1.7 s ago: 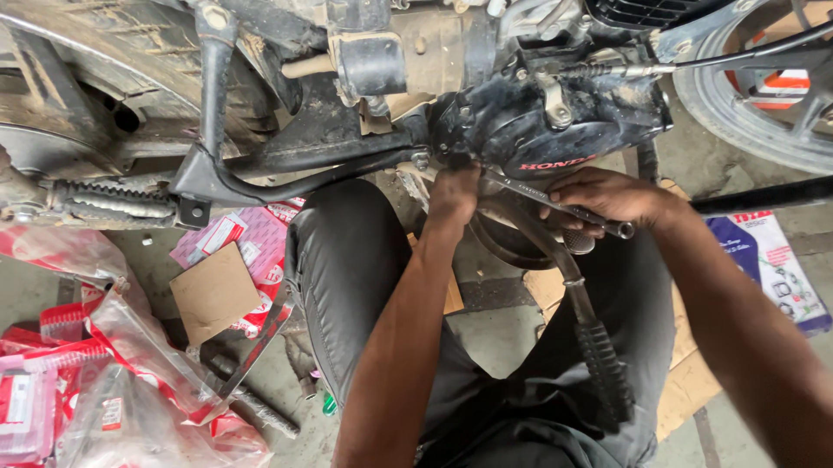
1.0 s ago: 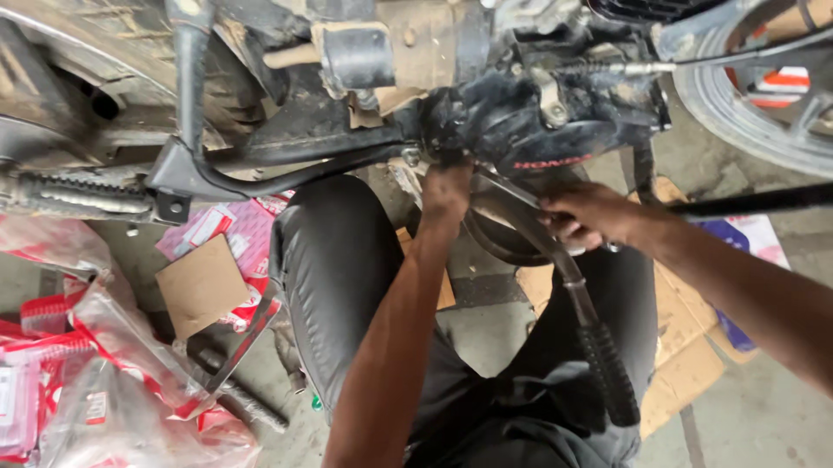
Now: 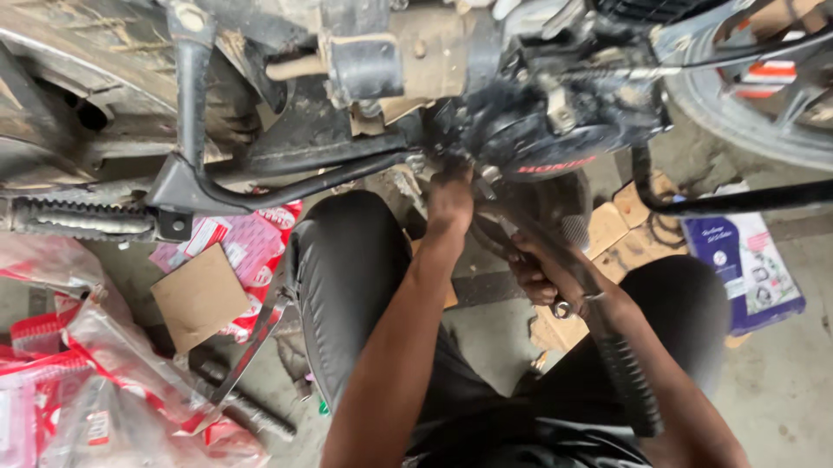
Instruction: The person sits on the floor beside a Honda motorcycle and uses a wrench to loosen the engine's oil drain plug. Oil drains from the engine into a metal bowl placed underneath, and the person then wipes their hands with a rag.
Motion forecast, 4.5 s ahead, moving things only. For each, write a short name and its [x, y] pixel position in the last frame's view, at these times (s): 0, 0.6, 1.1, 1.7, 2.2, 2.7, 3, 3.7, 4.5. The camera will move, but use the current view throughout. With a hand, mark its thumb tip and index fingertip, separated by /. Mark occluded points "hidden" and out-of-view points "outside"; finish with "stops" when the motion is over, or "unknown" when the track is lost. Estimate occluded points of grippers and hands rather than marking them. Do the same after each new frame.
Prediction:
silver ring wrench: [513, 250] [518, 243] [508, 250] [507, 258] [541, 235] [532, 244] [528, 254] [535, 249] [547, 223]
left hand: [474, 157]/[471, 158] [468, 161]/[467, 171] [467, 163]/[473, 169] [473, 158]/[464, 171] [473, 173]/[467, 164] [470, 160]/[480, 158] [470, 162]/[482, 158] [472, 159]/[472, 165] [469, 161]/[470, 180]
right hand: [519, 235]/[526, 258] [518, 235]/[509, 246] [510, 240]/[510, 263] [513, 249]/[509, 273] [534, 223]/[529, 230] [542, 251]/[535, 254] [530, 239]/[530, 267] [525, 244]/[523, 267] [547, 224]/[553, 240]

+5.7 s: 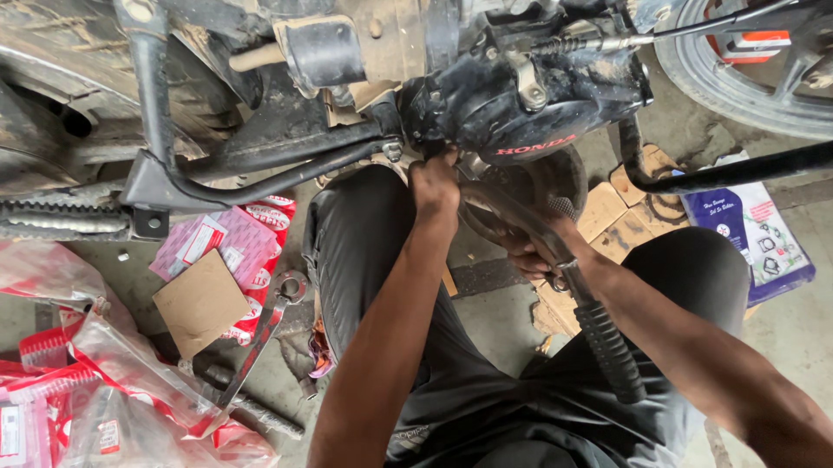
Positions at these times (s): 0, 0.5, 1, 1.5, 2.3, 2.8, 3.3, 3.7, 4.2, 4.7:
silver ring wrench: [510, 230] [495, 234] [497, 236] [494, 237] [714, 235] [798, 274] hidden hidden hidden [516, 357]
kick-start lever with black rubber grip: [557, 250] [557, 250] [557, 250] [557, 250] [529, 264] [581, 152] [588, 116] [588, 116] [566, 49] [566, 53]
left hand: [446, 158]/[454, 148] [441, 156]/[450, 161] [448, 157]/[457, 148] [441, 152]/[442, 166] [629, 363]/[576, 313] [691, 128]/[689, 115] [497, 175]/[499, 130] [469, 189]/[461, 166] [444, 185]/[431, 172] [455, 183]/[440, 170]
right hand: [509, 225]/[505, 231] [493, 217]/[496, 240] [494, 217]/[498, 241] [501, 223]/[494, 238] [716, 249]/[701, 266] [763, 301]/[748, 297] [531, 345]/[523, 333] [703, 223]/[714, 205] outside [694, 9]/[692, 31]

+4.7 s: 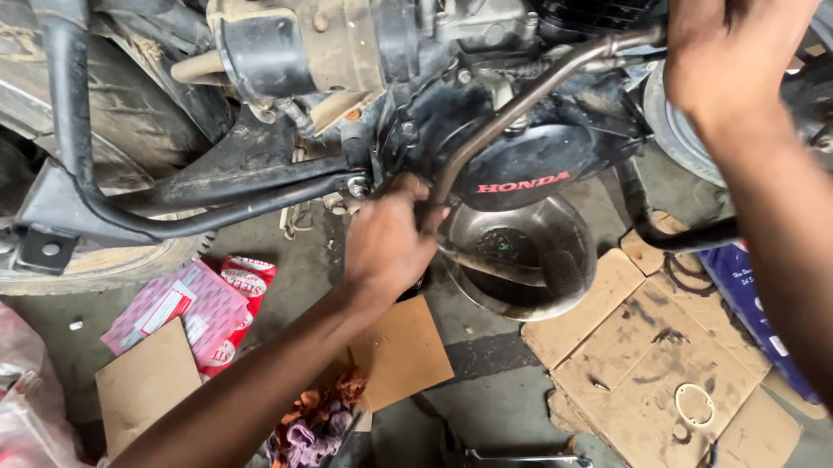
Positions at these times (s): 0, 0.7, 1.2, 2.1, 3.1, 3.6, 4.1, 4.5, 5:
kick-start lever with black rubber grip: [562, 69] [564, 81] [551, 63] [599, 149] [577, 100] [567, 78] [569, 77] [525, 283] [269, 301]
left hand: [440, 212]/[422, 198] [449, 216]/[425, 192] [450, 212]/[428, 188] [459, 222]/[437, 202] [459, 209]/[428, 197] [453, 216]/[432, 198] [396, 208]/[388, 194] [426, 165]/[430, 147] [169, 179]/[330, 262]
right hand: outside/[711, 21] outside outside [733, 124]/[736, 151] unknown

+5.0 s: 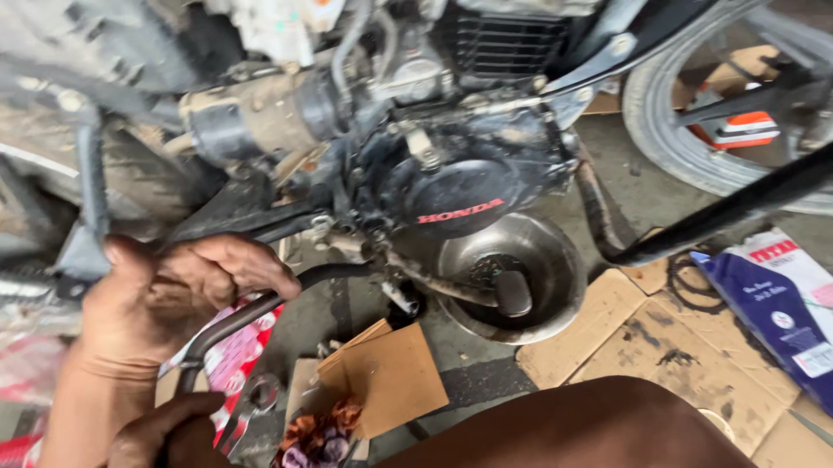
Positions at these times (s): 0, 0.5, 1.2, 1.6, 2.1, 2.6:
kick-start lever with black rubber grip: [228, 325] [454, 303] [512, 115] [457, 152] [386, 200] [386, 200]
orange and purple rag: [319, 436] [319, 436] [319, 436] [319, 436] [339, 421] [442, 423]
left hand: [99, 232]/[246, 287] [397, 266]/[397, 224] [380, 213]/[365, 212] [377, 272]/[357, 254] [335, 433]/[326, 402] [428, 420]/[435, 406]
right hand: [420, 442]/[381, 434] [451, 397]/[486, 408] [587, 93]/[585, 91] unknown

